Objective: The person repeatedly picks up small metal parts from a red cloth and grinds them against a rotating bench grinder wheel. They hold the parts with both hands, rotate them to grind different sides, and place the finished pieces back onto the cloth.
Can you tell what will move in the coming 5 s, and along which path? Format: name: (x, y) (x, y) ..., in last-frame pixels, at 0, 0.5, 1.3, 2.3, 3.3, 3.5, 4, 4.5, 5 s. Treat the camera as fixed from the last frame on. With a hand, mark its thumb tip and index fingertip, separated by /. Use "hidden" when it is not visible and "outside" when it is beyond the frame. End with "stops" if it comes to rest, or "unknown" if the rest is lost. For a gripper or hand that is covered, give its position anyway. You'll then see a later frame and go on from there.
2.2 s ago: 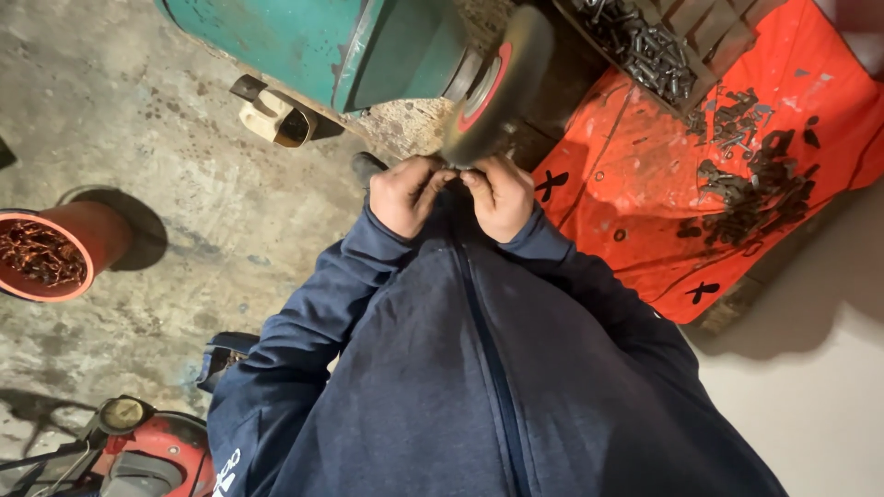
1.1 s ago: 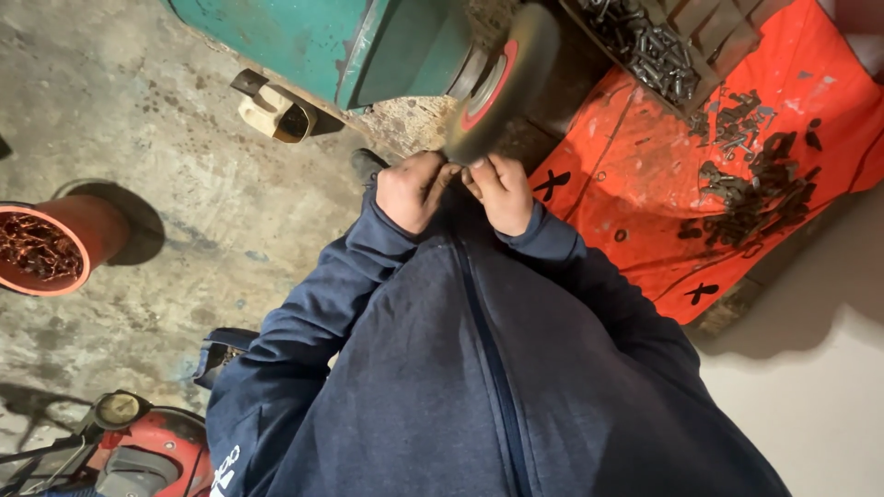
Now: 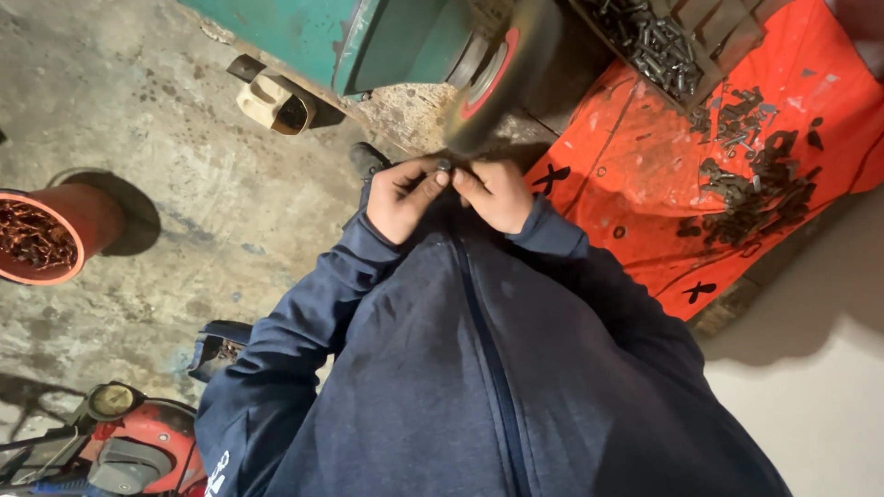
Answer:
left hand: (443, 177)/(451, 168) (433, 189)/(427, 168) (437, 164)/(435, 156) (433, 137)/(447, 165) (443, 121)/(461, 148) (435, 133)/(450, 178) (444, 174)/(434, 171) (444, 172)/(445, 172) (446, 167)/(446, 171)
right hand: (456, 171)/(460, 196) (460, 180)/(460, 174) (468, 168)/(452, 186) (476, 162)/(458, 186) (485, 163)/(463, 189) (483, 160)/(462, 188) (467, 175)/(472, 166) (464, 179)/(476, 163) (468, 169)/(473, 160)

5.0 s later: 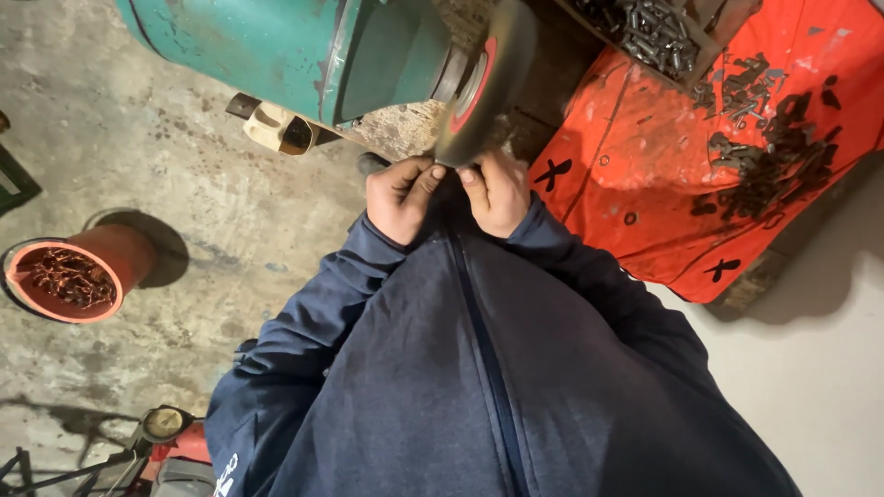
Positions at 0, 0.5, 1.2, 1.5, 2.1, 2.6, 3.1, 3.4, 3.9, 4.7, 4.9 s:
steel bolt: (453, 166) (451, 165) (447, 166) (447, 161) (430, 152) (448, 167) (450, 161) stops
left hand: (439, 168)/(440, 173) (441, 169)/(440, 169) (438, 173)/(440, 172) (445, 172)/(443, 176) (412, 160)/(417, 149) (440, 174)/(449, 172) (441, 166)/(440, 173) stops
right hand: (461, 168)/(466, 159) (469, 157)/(465, 179) (465, 160)/(476, 187) (458, 165)/(454, 159) (448, 152)/(455, 136) (448, 189)/(458, 160) (456, 167)/(459, 157) (466, 155)/(461, 167) (466, 148)/(481, 171) (458, 165)/(465, 158) (464, 155)/(468, 175)

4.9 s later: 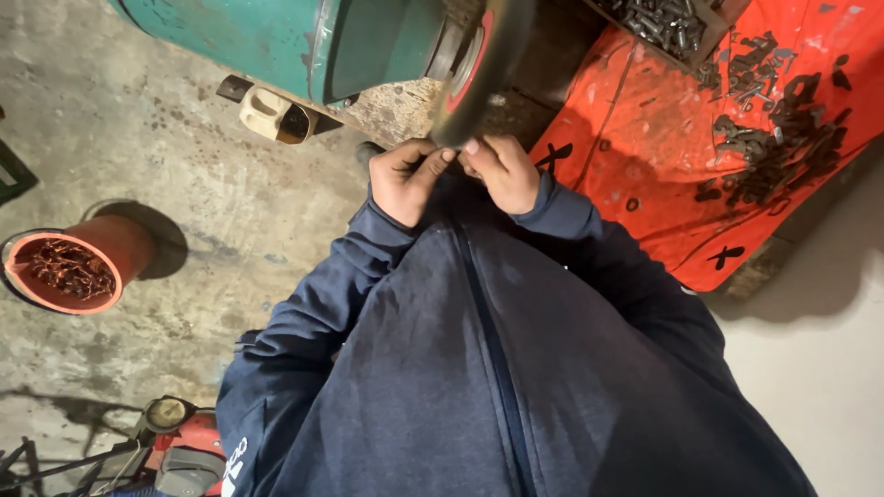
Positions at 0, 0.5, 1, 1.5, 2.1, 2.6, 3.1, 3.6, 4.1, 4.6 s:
steel bolt: (454, 148) (440, 155) (322, 187) (498, 205) (687, 51) hidden hidden hidden hidden hidden
large rusty nut: hidden hidden hidden hidden hidden (826, 126) (826, 126) (826, 126) (799, 134) (663, 199)
left hand: (449, 153)/(447, 159) (437, 162)/(438, 151) (325, 184)/(325, 185) (485, 202)/(483, 192) (464, 199)/(463, 200) (528, 216)/(524, 213) (556, 205)/(540, 221) (560, 210)/(546, 219) (556, 212)/(543, 220) (573, 211)/(570, 188)
right hand: (467, 142)/(470, 162) (457, 146)/(476, 174) (456, 200)/(464, 197) (490, 211)/(495, 190) (677, 68)/(704, 45) (731, 137)/(732, 133) (760, 130)/(771, 122) (751, 135)/(765, 119) (710, 132)/(725, 124) (582, 186)/(595, 175)

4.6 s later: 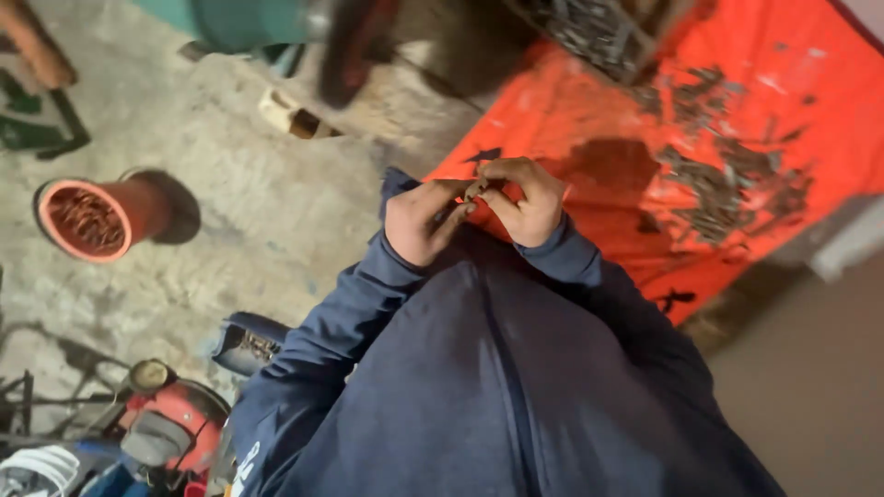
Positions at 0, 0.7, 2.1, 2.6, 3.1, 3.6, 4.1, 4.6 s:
large rusty nut: (477, 188) (356, 165) (343, 168) (342, 159) (334, 157) (343, 158) stops
left hand: (470, 211)/(464, 186) (385, 180)/(378, 162) (382, 191)/(370, 179) (380, 176)/(367, 159) (378, 180)/(364, 165) (376, 180)/(367, 163) (381, 172)/(368, 159) (378, 166)/(363, 153)
right hand: (482, 186)/(489, 173) (413, 163)/(407, 168) (409, 173)/(403, 179) (410, 155)/(411, 170) (403, 165)/(400, 172) (412, 161)/(402, 164) (409, 152)/(408, 167) (409, 154)/(411, 170)

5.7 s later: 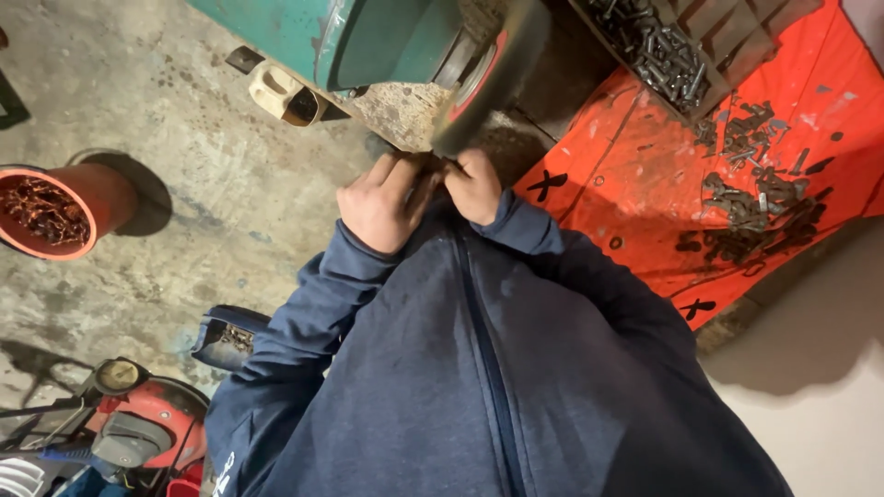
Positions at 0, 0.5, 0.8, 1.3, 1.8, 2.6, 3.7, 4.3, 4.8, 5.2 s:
left hand: (435, 178)/(428, 159) (434, 183)/(428, 163) (435, 166)/(430, 151) (432, 162)/(427, 147) (433, 160)/(430, 144) (436, 179)/(427, 163) (438, 162)/(433, 148) (434, 165)/(429, 155) (439, 180)/(429, 159) (436, 173)/(427, 160)
right hand: (442, 162)/(442, 171) (439, 164)/(432, 175) (446, 145)/(433, 149) (447, 144)/(434, 141) (449, 142)/(433, 132) (445, 163)/(443, 170) (449, 149)/(443, 144) (446, 152)/(440, 148) (449, 166)/(446, 166) (442, 157)/(436, 167)

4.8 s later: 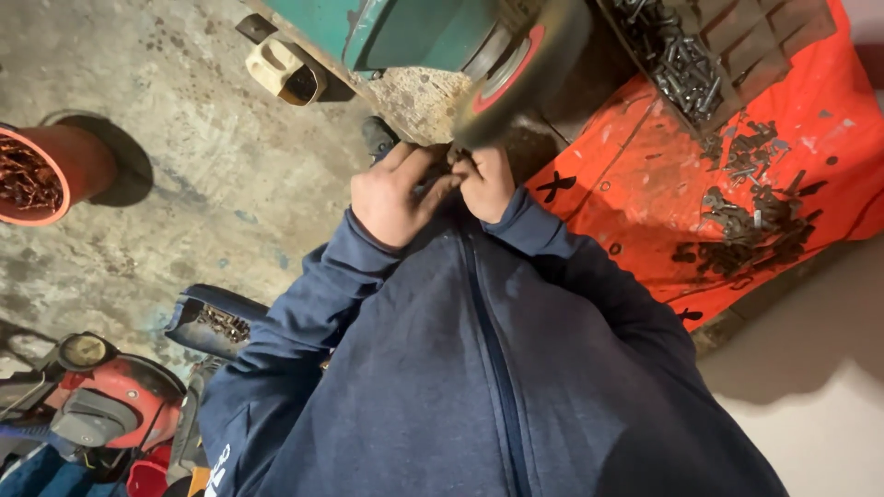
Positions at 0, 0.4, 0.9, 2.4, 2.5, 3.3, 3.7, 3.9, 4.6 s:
large rusty nut: (457, 156) (450, 155) (448, 159) (456, 157) (456, 158) (456, 163) (455, 178) (448, 177) (466, 164)
left hand: (453, 177)/(445, 155) (451, 169)/(442, 155) (449, 172)/(443, 157) (459, 163)/(448, 152) (458, 163)/(448, 151) (449, 186)/(443, 169) (430, 200)/(446, 172) (437, 196)/(433, 155) (463, 182)/(471, 167)
right hand: (458, 163)/(455, 163) (452, 153)/(445, 163) (458, 158)/(449, 156) (461, 158)/(454, 152) (460, 156)/(452, 152) (457, 164)/(449, 171) (471, 179)/(454, 194) (461, 186)/(451, 202) (485, 164)/(484, 181)

